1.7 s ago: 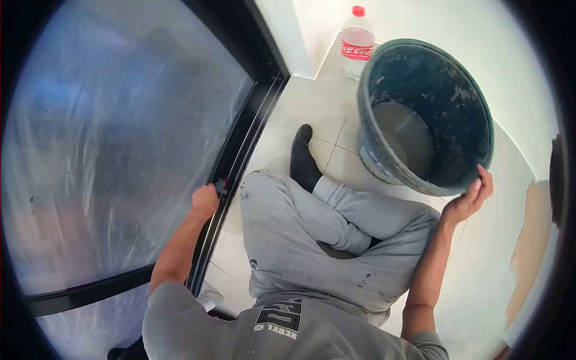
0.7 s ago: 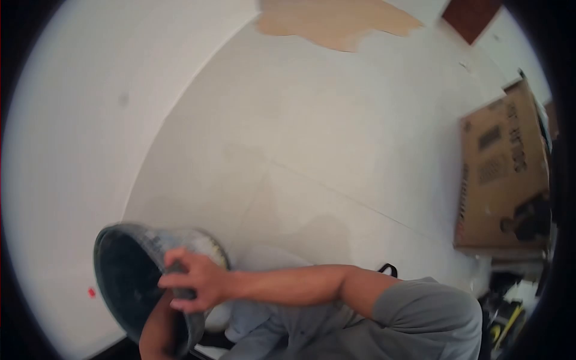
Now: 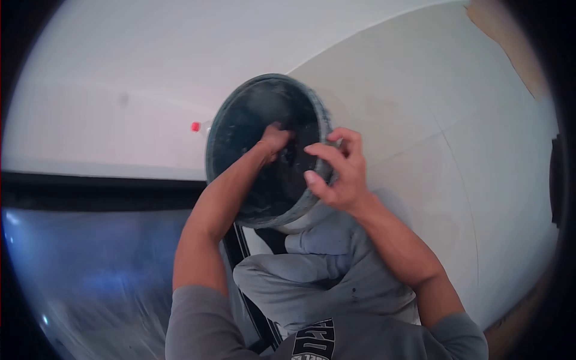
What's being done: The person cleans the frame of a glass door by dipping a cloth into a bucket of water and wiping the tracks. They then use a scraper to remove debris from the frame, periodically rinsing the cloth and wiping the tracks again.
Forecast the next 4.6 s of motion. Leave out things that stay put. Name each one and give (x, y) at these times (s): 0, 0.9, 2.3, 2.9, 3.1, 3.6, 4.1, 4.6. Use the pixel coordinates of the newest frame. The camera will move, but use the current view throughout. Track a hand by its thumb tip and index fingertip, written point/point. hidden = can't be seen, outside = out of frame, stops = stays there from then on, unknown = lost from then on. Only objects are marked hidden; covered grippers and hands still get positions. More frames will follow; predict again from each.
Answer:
grey, navy and red cloth: (287, 151) (281, 153) (282, 128) (280, 130) (284, 126) (286, 133) (157, 208) (245, 281)
left hand: (296, 133)/(293, 129) (293, 135)/(288, 143) (283, 114)/(281, 137) (284, 129)/(284, 122) (281, 130)/(284, 127) (281, 122)/(287, 129) (166, 215)/(162, 211) (251, 281)/(246, 279)
right hand: (309, 176)/(314, 151) (307, 174)/(312, 150) (306, 175)/(312, 151) (307, 173)/(311, 150) (307, 173)/(311, 150) (306, 171)/(309, 148) (309, 165)/(304, 145) (312, 162)/(308, 140)

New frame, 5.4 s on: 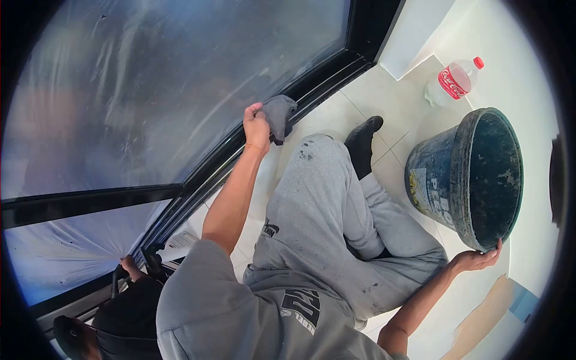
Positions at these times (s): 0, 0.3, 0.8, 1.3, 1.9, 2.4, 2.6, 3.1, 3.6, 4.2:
grey, navy and red cloth: (279, 116) (280, 102) (318, 95) (249, 141) (289, 108) (291, 107) (291, 116) (203, 189) (298, 101) (206, 180)
left hand: (262, 113)/(261, 106) (269, 96)/(263, 87) (312, 97)/(315, 93) (241, 151)/(241, 146) (281, 115)/(282, 109) (284, 119)/(285, 112) (281, 124)/(282, 121) (199, 193)/(202, 189) (290, 109)/(290, 104) (206, 185)/(204, 180)

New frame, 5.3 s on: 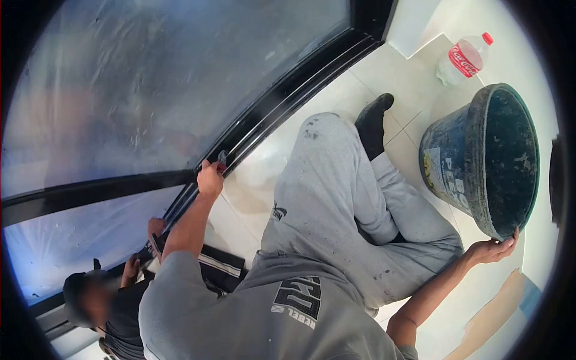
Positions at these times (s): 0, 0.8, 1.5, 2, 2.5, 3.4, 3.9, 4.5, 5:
grey, navy and red cloth: (220, 162) (244, 125) (298, 92) (232, 154) (258, 113) (208, 159) (289, 99) (263, 127) (268, 120)
left hand: (222, 167)/(222, 161) (240, 138)/(239, 129) (291, 102)/(292, 91) (233, 161)/(230, 156) (253, 115)/(254, 121) (213, 160)/(212, 160) (291, 105)/(292, 94) (255, 133)/(254, 127) (258, 128)/(256, 120)

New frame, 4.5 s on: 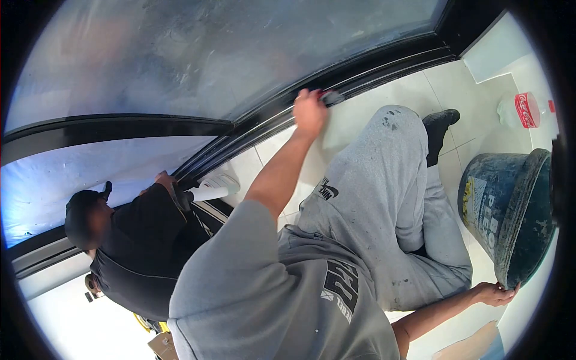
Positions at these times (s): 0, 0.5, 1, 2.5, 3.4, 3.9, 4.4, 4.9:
grey, navy and red cloth: (327, 97) (337, 92) (331, 94) (367, 67) (298, 98) (372, 85) (255, 141) (334, 96)
left hand: (317, 101)/(317, 94) (324, 97)/(324, 88) (321, 100)/(320, 98) (356, 79)/(359, 67) (291, 107)/(292, 100) (360, 89)/(364, 84) (250, 144)/(251, 138) (322, 105)/(324, 97)

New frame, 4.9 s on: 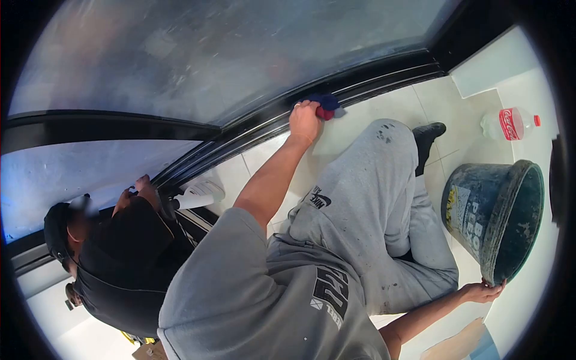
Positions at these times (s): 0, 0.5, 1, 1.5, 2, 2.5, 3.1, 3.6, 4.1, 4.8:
grey, navy and red cloth: (325, 106) (232, 143) (320, 105) (247, 136) (322, 104) (320, 103) (265, 127) (321, 107) (285, 102) (368, 86)
left hand: (313, 114)/(316, 106) (228, 148)/(228, 140) (308, 113)/(310, 98) (244, 141)/(240, 134) (309, 111)/(312, 107) (320, 114)/(314, 109) (267, 135)/(262, 134) (325, 119)/(326, 110) (290, 101)/(283, 91) (358, 93)/(356, 83)

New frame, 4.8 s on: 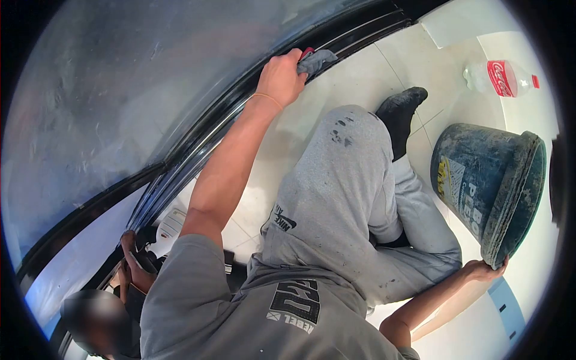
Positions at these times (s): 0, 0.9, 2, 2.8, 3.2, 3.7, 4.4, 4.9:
grey, navy and red cloth: (314, 62) (329, 52) (339, 45) (339, 50) (337, 50) (335, 51) (340, 52) (347, 49)
left hand: (303, 75)/(298, 62) (321, 66)/(315, 52) (344, 58)/(326, 47) (332, 62)/(331, 44) (333, 61)/(328, 46) (333, 58)/(329, 41) (339, 57)/(332, 46) (350, 52)/(343, 40)

